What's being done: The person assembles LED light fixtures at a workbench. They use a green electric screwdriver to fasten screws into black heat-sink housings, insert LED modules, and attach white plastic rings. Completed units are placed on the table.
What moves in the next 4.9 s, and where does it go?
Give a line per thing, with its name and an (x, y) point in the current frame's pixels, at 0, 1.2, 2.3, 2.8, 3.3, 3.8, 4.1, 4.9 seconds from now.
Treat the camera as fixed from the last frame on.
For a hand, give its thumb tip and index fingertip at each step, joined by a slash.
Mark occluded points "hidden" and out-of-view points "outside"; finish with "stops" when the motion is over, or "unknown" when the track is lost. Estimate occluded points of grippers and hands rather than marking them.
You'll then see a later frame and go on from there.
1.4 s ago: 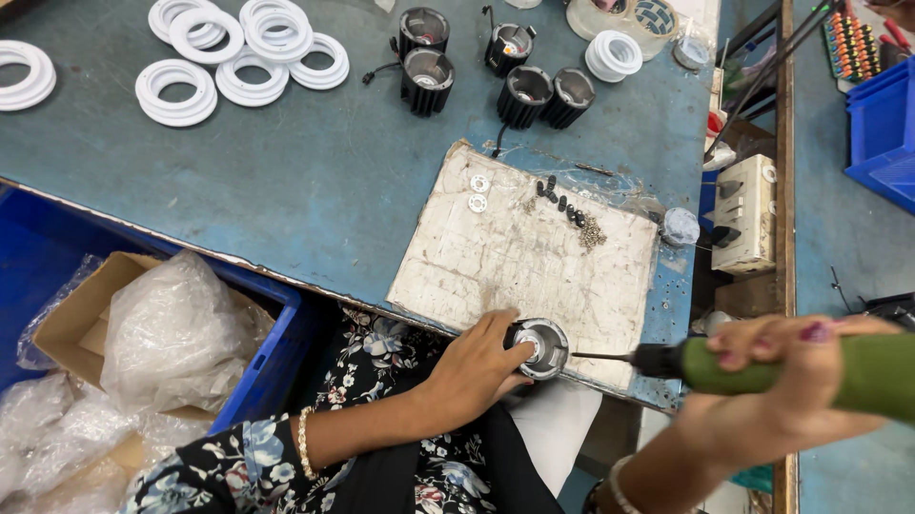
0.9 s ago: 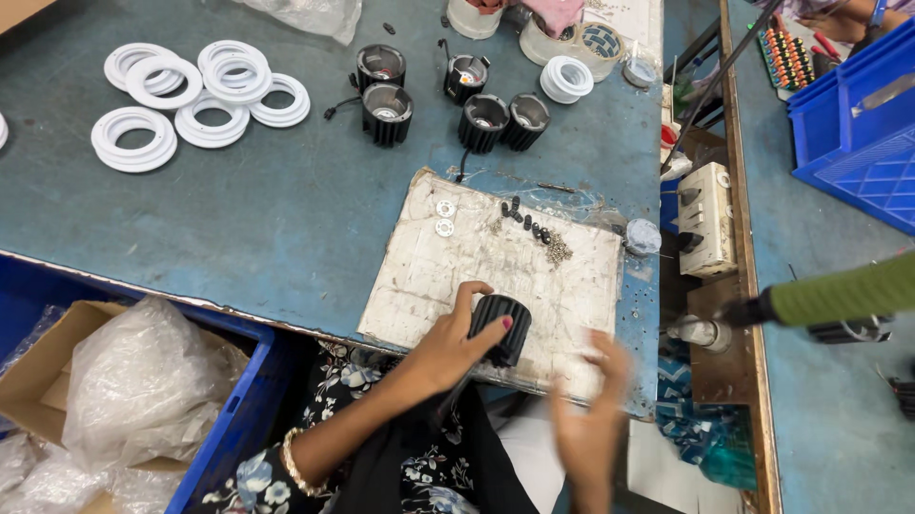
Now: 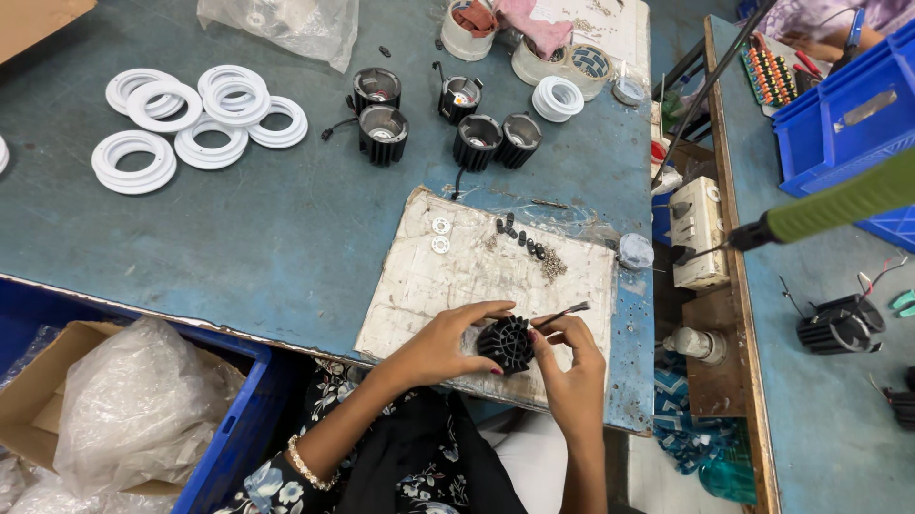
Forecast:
black finned heat-sink housing with wire: (506, 344) (536, 397) (514, 420) (525, 421) (526, 417) (524, 409) (508, 365) (506, 352)
left hand: (499, 375)/(513, 304) (505, 357)/(534, 386) (521, 463)/(522, 386) (517, 403)/(521, 413) (501, 371)/(522, 393) (523, 423)/(524, 378) (514, 400)/(517, 335) (503, 380)/(514, 341)
right hand: (533, 336)/(538, 324) (556, 347)/(532, 357) (551, 411)/(556, 399) (540, 378)/(533, 380) (533, 372)/(521, 384) (546, 373)/(540, 365) (538, 362)/(529, 346) (505, 395)/(511, 385)

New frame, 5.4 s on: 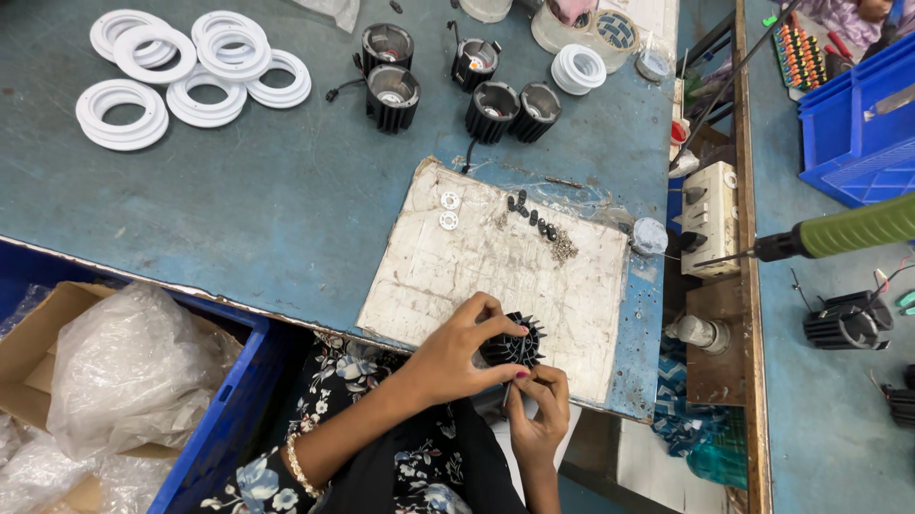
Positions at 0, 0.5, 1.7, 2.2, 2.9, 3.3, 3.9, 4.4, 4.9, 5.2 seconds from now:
left hand: (519, 377)/(522, 335) (519, 375)/(519, 338) (516, 369)/(520, 330) (517, 368)/(518, 327) (515, 341)/(522, 330) (520, 346)/(521, 339) stops
right hand: (511, 384)/(515, 378) (564, 328)/(560, 319) (532, 354)/(533, 332) (527, 348)/(529, 332) (530, 359)/(532, 340) (530, 359)/(532, 346) (573, 287)/(572, 274) (564, 269)/(563, 264) (573, 274)/(572, 264) (558, 275)/(566, 269)

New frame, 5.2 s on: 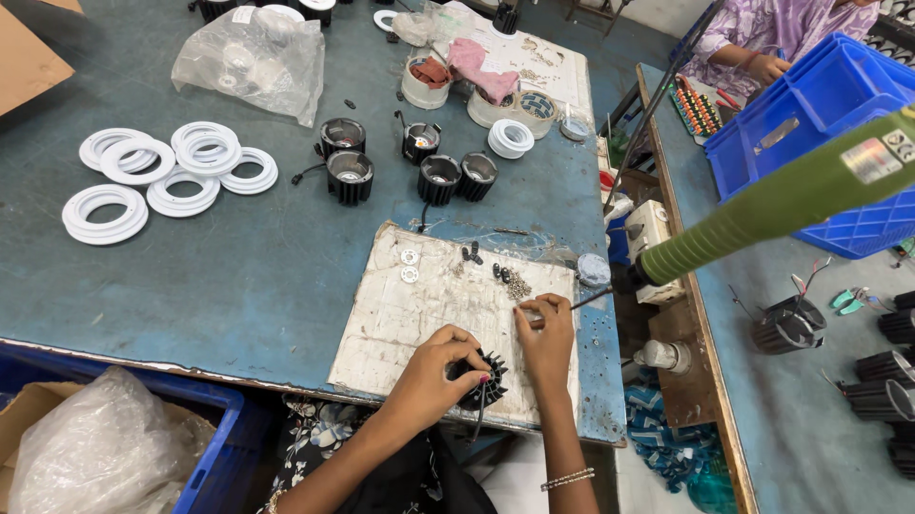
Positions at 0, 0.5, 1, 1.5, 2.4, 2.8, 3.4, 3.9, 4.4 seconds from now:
green electric screwdriver: (779, 204) (779, 204) (779, 204) (779, 204) (727, 255) (737, 257) (766, 235) stops
right hand: (515, 311)/(522, 305) (552, 306)/(550, 300) (642, 325)/(639, 320) (635, 333)/(636, 334) (587, 322)/(599, 324) (583, 345)/(590, 333) (704, 282)/(743, 248) (502, 383)/(499, 368) (509, 354)/(506, 346)

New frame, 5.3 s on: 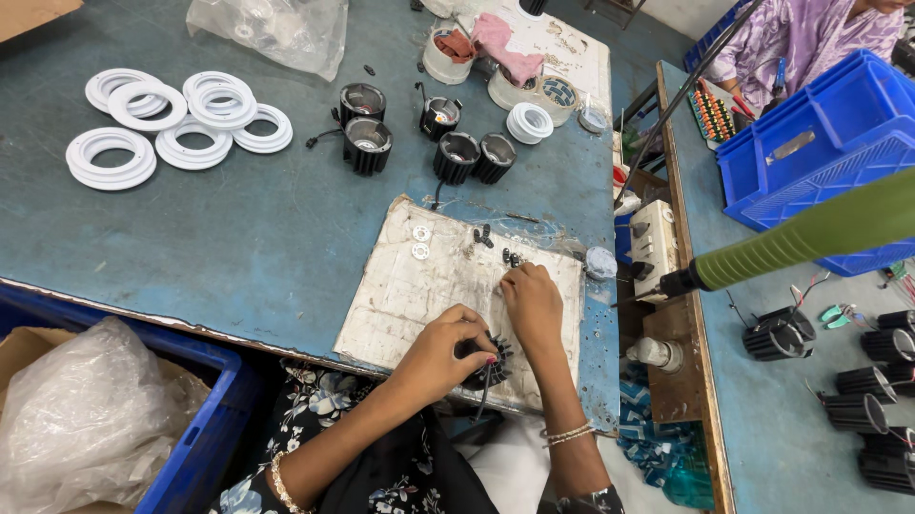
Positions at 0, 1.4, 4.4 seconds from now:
black finned heat-sink housing with wire: (483, 361) (449, 378) hidden
green electric screwdriver: (801, 238) (801, 238) (694, 172)
left hand: (491, 360)/(488, 352) (452, 379)/(453, 368) unknown
right hand: (504, 283)/(508, 283) (590, 330)/(590, 327) (577, 307)/(575, 297)

